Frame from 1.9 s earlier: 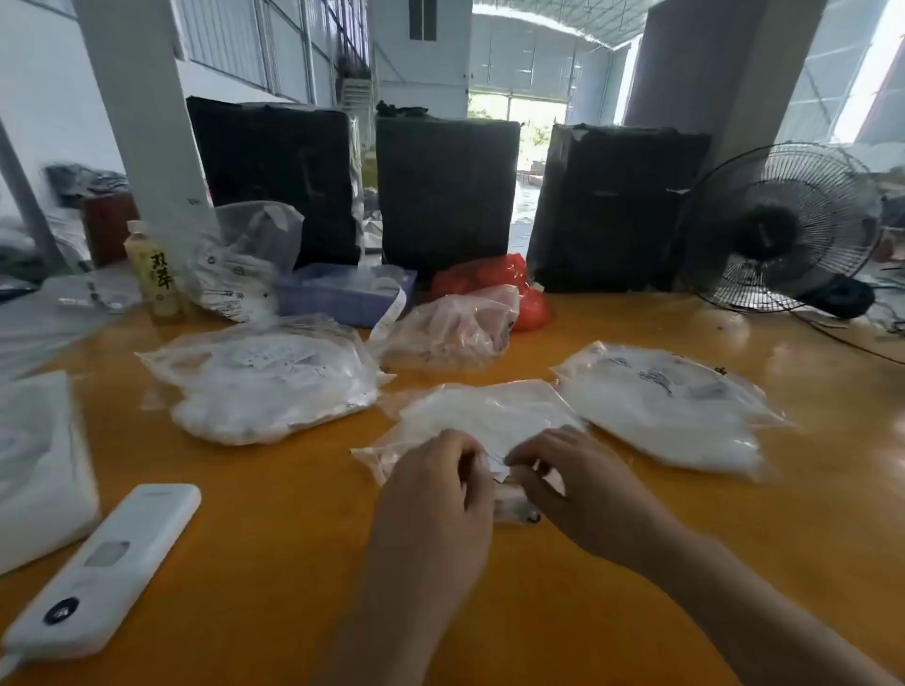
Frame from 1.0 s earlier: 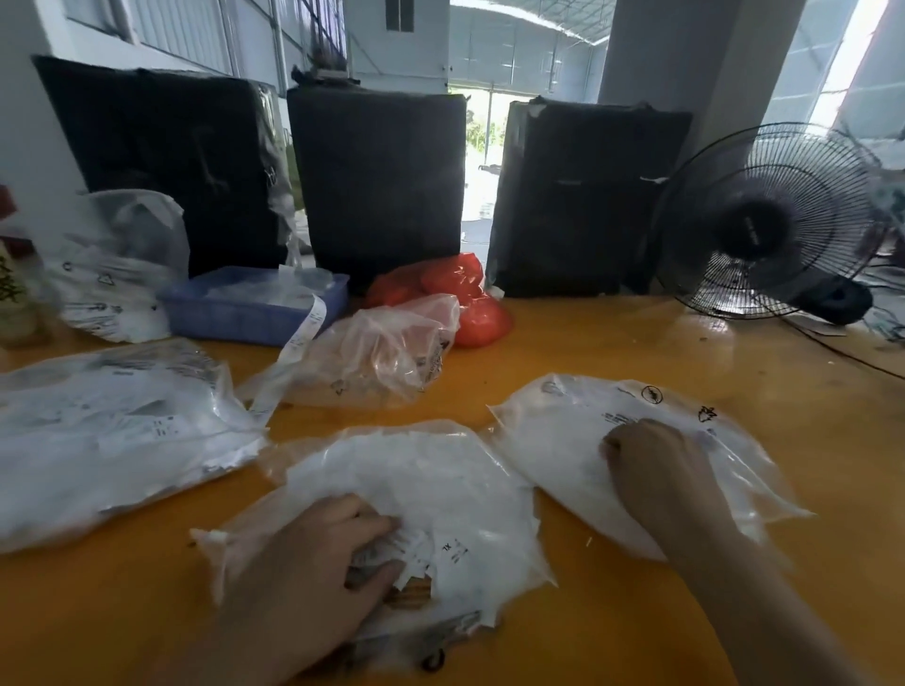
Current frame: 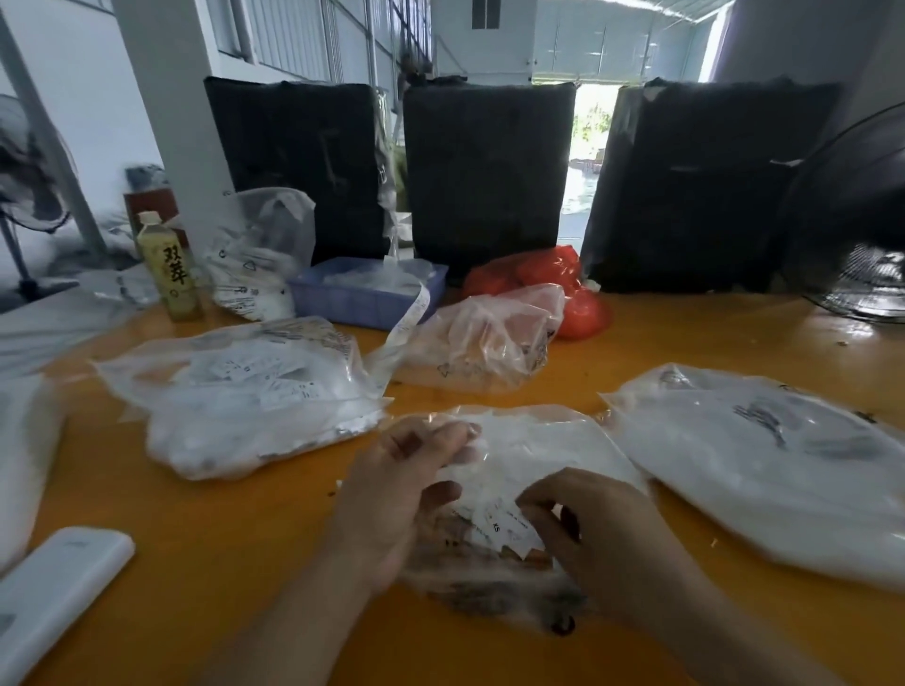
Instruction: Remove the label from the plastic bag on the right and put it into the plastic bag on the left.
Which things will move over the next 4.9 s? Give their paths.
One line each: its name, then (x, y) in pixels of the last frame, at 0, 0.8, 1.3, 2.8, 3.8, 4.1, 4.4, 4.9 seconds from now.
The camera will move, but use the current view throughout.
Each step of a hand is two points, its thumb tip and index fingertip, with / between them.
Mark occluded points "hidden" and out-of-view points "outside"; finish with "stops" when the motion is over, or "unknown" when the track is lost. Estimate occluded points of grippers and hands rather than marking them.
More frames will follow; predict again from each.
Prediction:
white printed label: hidden hidden hidden (559, 445) (540, 464) (535, 477) (526, 478) (516, 495)
small clear plastic pouch: (474, 460) (488, 479) (485, 473) (511, 497) (525, 515) (522, 507) (520, 502) (511, 502)
left hand: (462, 429)/(465, 437) (499, 458)/(497, 449) (477, 463)/(484, 456) (512, 481)/(514, 474) (533, 497)/(535, 481) (525, 487)/(526, 473) (526, 486)/(525, 468) (517, 474)/(515, 457)
right hand: (523, 500)/(507, 493) (529, 516)/(532, 512) (528, 524)/(531, 498) (569, 463)/(568, 434) (542, 473)/(544, 464) (547, 479)/(546, 472) (538, 491)/(535, 458) (537, 496)/(538, 494)

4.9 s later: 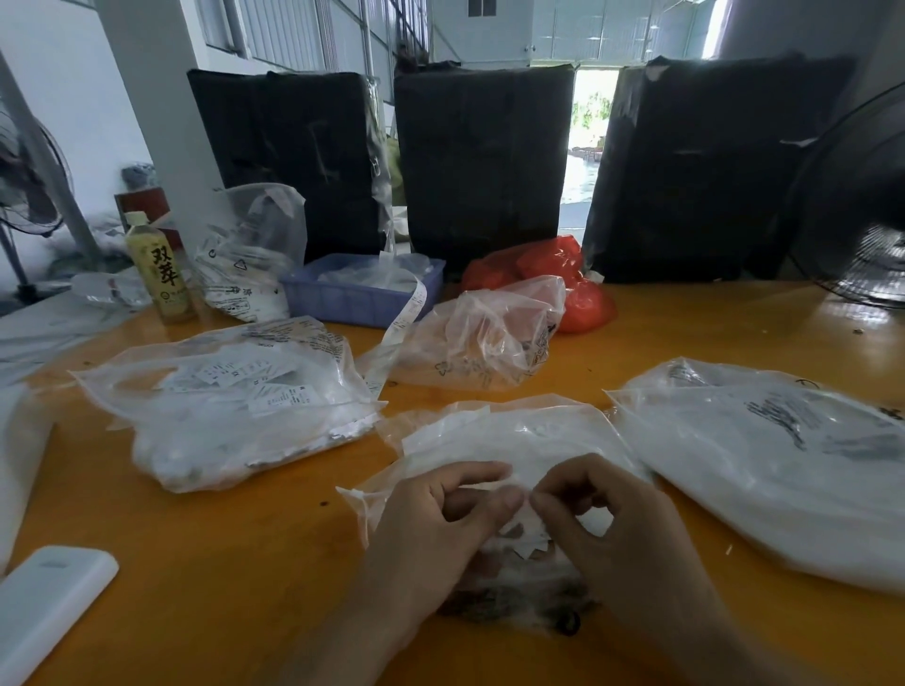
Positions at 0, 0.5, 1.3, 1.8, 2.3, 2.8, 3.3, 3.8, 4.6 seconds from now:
white printed label: (515, 506) (242, 390) (284, 401) stops
small clear plastic pouch: (509, 515) (245, 393) (284, 401) stops
small clear plastic pouch: hidden hidden hidden hidden hidden (627, 431) (506, 475) (483, 482) (496, 486)
left hand: (515, 485)/(513, 464) (263, 377)/(251, 361) (290, 377)/(223, 365) unknown
right hand: (537, 507)/(538, 506) (545, 489)/(535, 480) (692, 399)/(689, 398) (754, 442)/(751, 479) (779, 462)/(757, 477) (650, 397)/(630, 427) (536, 481)/(535, 512) (554, 506)/(552, 453) (583, 453)/(574, 460)

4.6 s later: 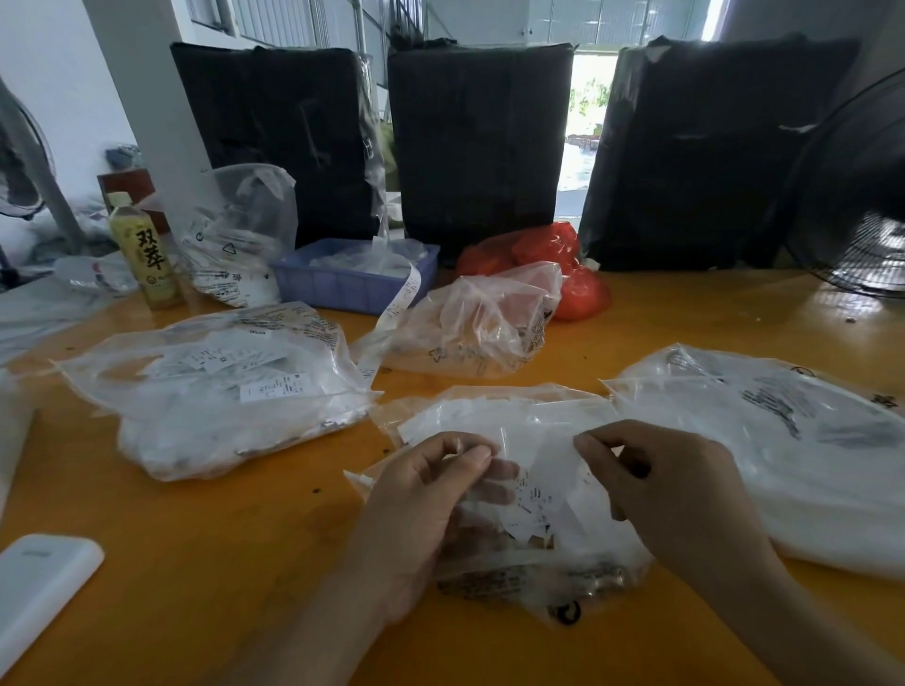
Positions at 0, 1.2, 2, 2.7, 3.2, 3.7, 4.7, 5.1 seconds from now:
white printed label: (588, 478) (579, 433) (566, 442) (538, 464) (552, 478) (552, 479) (533, 495) (521, 512)
small clear plastic pouch: (492, 474) (535, 513) (535, 521) (535, 526) (540, 525) (542, 512) (527, 506) (521, 515)
left hand: (486, 447)/(502, 448) (551, 504)/(542, 481) (548, 501)/(549, 484) (554, 503)/(550, 505) (547, 505)/(547, 491) (530, 493)/(538, 490) (522, 479)/(523, 470) (521, 479)/(520, 461)
right hand: (580, 440)/(571, 448) (570, 456)/(561, 443) (565, 459)/(558, 467) (542, 477)/(541, 493) (548, 476)/(559, 489) (572, 456)/(573, 458) (562, 461)/(557, 454) (534, 494)/(540, 486)

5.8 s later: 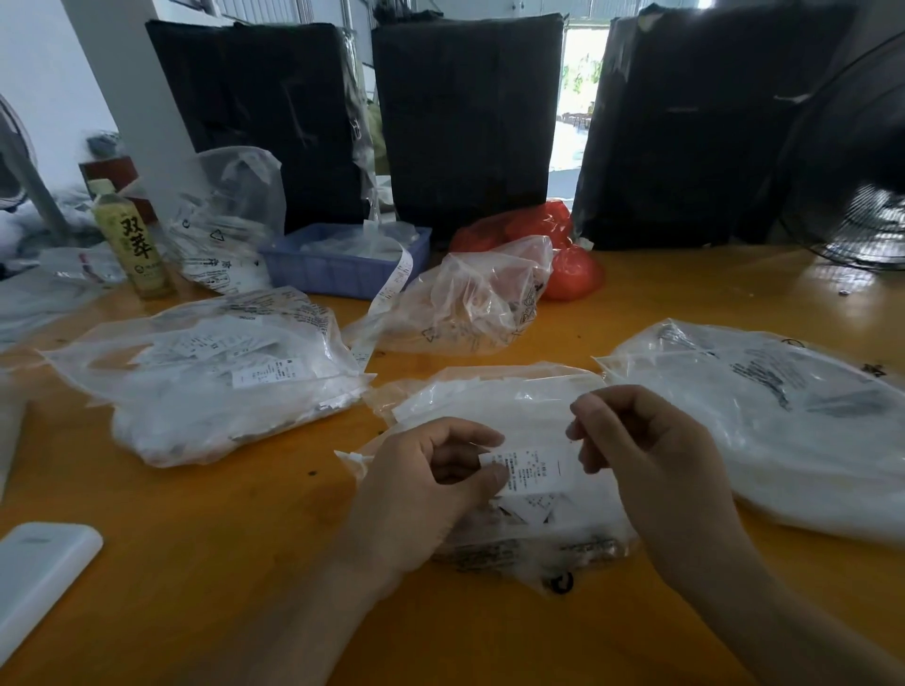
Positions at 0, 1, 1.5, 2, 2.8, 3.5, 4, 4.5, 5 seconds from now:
white printed label: (520, 470) (228, 369) hidden hidden (243, 368) stops
small clear plastic pouch: (520, 470) (228, 369) hidden hidden (243, 368) stops
small clear plastic pouch: hidden hidden hidden hidden (719, 332) (519, 445) (524, 448) (528, 436) (526, 444)
left hand: (511, 467)/(506, 434) (211, 385)/(215, 369) (258, 363)/(225, 359) (230, 331)/(197, 334) (493, 412)/(519, 441) (518, 439)/(508, 430) (519, 440)/(521, 424) (516, 445)/(508, 419) (505, 445)/(506, 442)
right hand: (585, 405)/(571, 423) (611, 401)/(598, 392) (523, 487)/(525, 494) (782, 407)/(781, 429) (722, 326)/(734, 345) (539, 450)/(533, 415) (540, 441)/(528, 407) (569, 422)/(551, 415) (555, 433)/(545, 436)

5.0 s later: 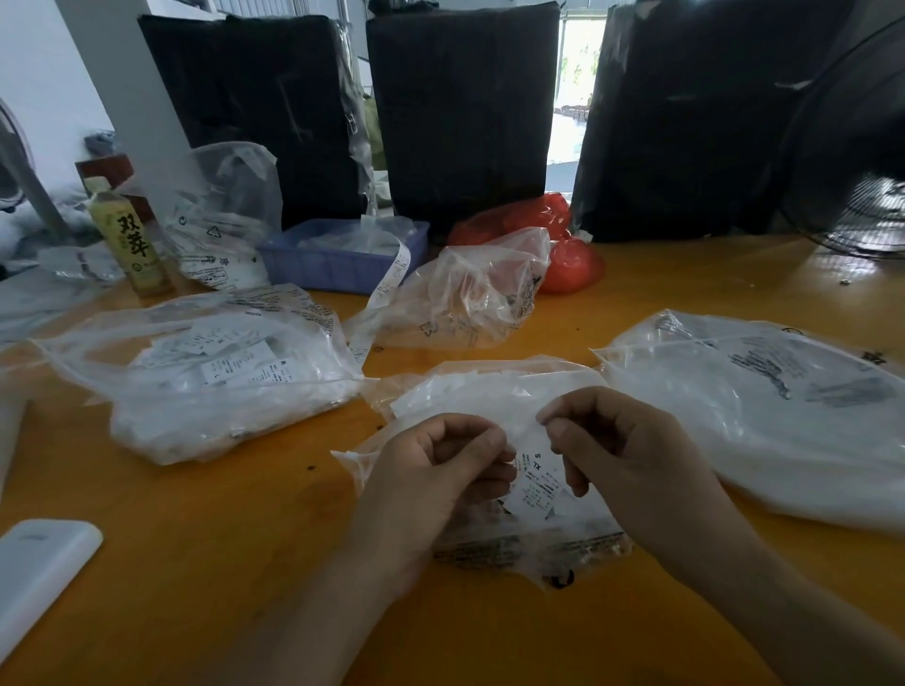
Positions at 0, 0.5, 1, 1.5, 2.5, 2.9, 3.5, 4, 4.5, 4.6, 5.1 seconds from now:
white printed label: hidden hidden hidden hidden hidden hidden hidden hidden (538, 469) (548, 462) (566, 428)
small clear plastic pouch: (523, 436) (513, 434) (515, 438) (522, 435) (528, 449) (534, 446) (516, 458) (476, 452) (482, 449) stops
left hand: (501, 437)/(503, 434) (485, 425)/(490, 431) (472, 417)/(481, 427) (489, 434)/(476, 416) (507, 445)/(510, 444) (506, 434)/(513, 452) (507, 449)/(509, 437) (474, 418)/(489, 423) (476, 423)/(487, 418) (482, 437)/(484, 420) (477, 429)/(485, 415)
right hand: (552, 425)/(542, 428) (554, 426)/(547, 429) (546, 422)/(540, 439) (562, 411)/(559, 420) (553, 416)/(541, 451) (570, 402)/(547, 443) (536, 437)/(527, 445) (547, 507)/(504, 470) (532, 481)/(503, 448) (540, 466)/(528, 459) (566, 409)/(570, 416)

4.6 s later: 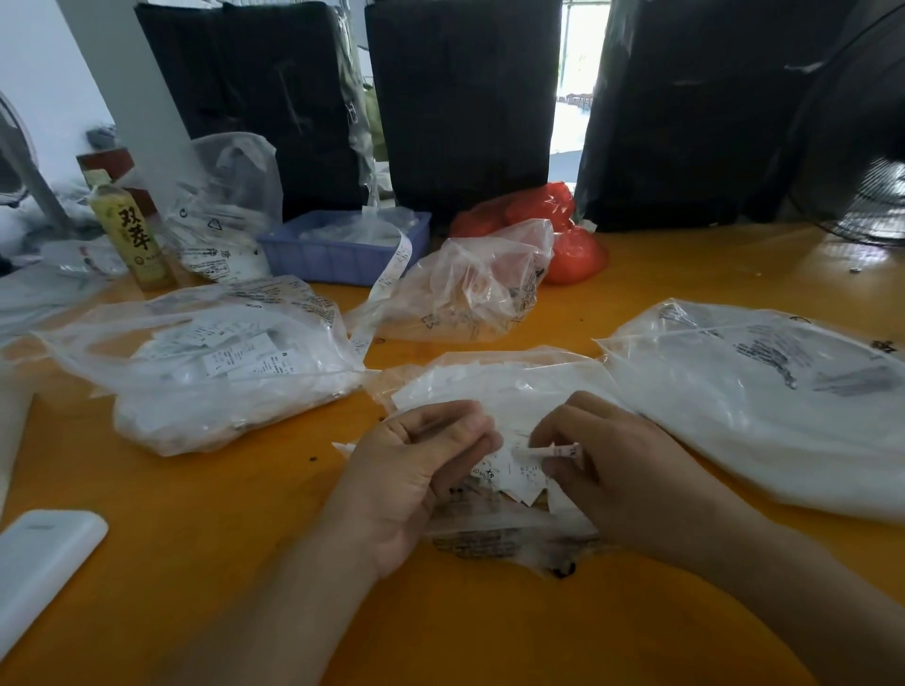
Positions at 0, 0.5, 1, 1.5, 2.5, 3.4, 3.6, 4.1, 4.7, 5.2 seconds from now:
white printed label: (549, 453) (567, 419) (565, 405) (550, 405) (538, 422) (510, 438) (480, 417) hidden hidden hidden
small clear plastic pouch: (484, 438) (483, 439) (490, 445) (495, 443) (499, 443) (504, 447) (480, 420) hidden hidden hidden
left hand: (482, 427)/(484, 411) (477, 420)/(485, 406) (494, 436)/(482, 412) (497, 433)/(498, 414) (507, 436)/(502, 415) (510, 437)/(508, 407) (473, 418)/(476, 392) (225, 360)/(220, 381) (243, 356)/(215, 380) (321, 337)/(309, 338)
right hand: (541, 456)/(529, 449) (567, 399)/(571, 406) (575, 407)/(580, 399) (562, 411)/(561, 396) (548, 422)/(550, 417) (521, 447)/(516, 443) (549, 418)/(549, 423) (563, 411)/(562, 411) (775, 395)/(754, 369) (774, 365)/(770, 400)

